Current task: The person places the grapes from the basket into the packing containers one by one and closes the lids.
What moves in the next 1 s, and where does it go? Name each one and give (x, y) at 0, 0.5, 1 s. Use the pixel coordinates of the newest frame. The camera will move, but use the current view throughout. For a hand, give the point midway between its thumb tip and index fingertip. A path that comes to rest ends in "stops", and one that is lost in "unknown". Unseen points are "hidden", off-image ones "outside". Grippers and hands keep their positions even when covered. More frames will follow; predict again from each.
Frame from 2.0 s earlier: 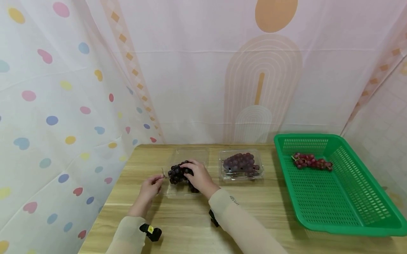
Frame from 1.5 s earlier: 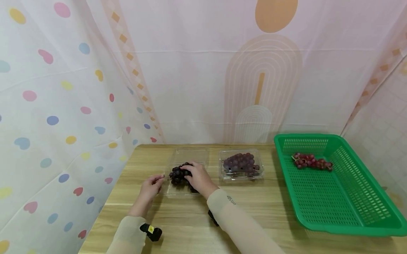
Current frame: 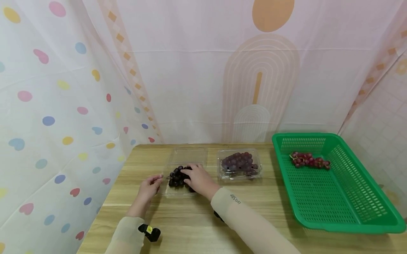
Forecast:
right hand: (173, 174) (178, 163) (196, 145)

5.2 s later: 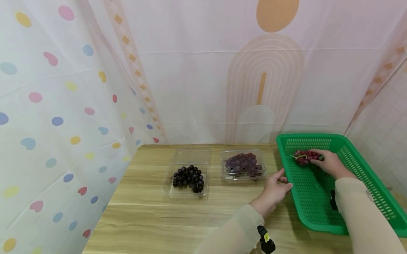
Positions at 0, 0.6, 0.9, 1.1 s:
bunch of red grapes: (309, 157) (310, 153) (312, 150) (312, 147)
left hand: (278, 175) (276, 174) (263, 168) (252, 163)
right hand: (298, 155) (298, 150) (299, 145) (299, 143)

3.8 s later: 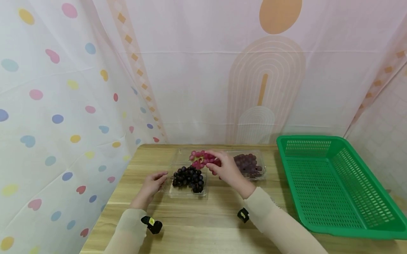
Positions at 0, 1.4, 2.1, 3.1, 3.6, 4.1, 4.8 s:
bunch of red grapes: (205, 160) (178, 183) (180, 186) (183, 186) stops
right hand: (196, 157) (170, 180) (176, 182) (187, 188) (189, 186) (199, 159) (198, 153)

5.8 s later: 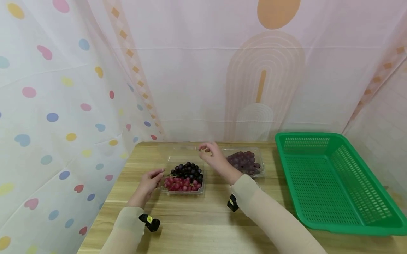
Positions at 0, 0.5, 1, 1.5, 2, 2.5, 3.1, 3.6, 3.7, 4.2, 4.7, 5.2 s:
bunch of black grapes: (188, 171) (188, 171) (188, 171) (188, 171) (188, 171) (188, 171) (188, 171) (188, 171) (187, 171) (187, 169) (187, 165) (187, 162)
bunch of red grapes: (182, 185) (182, 185) (182, 185) (182, 185) (182, 185) (182, 185) (182, 185) (182, 184) (182, 183) (182, 182) (182, 177) (182, 173)
left hand: (155, 171) (154, 169) (154, 170) (154, 170) (154, 170) (154, 171) (152, 174) (150, 183) (151, 183) (152, 183) (153, 179) (153, 174)
right hand: (189, 150) (188, 170) (189, 183) (195, 184) (190, 190) (190, 190) (195, 181) (196, 169) (196, 169) (196, 170) (195, 165) (195, 161)

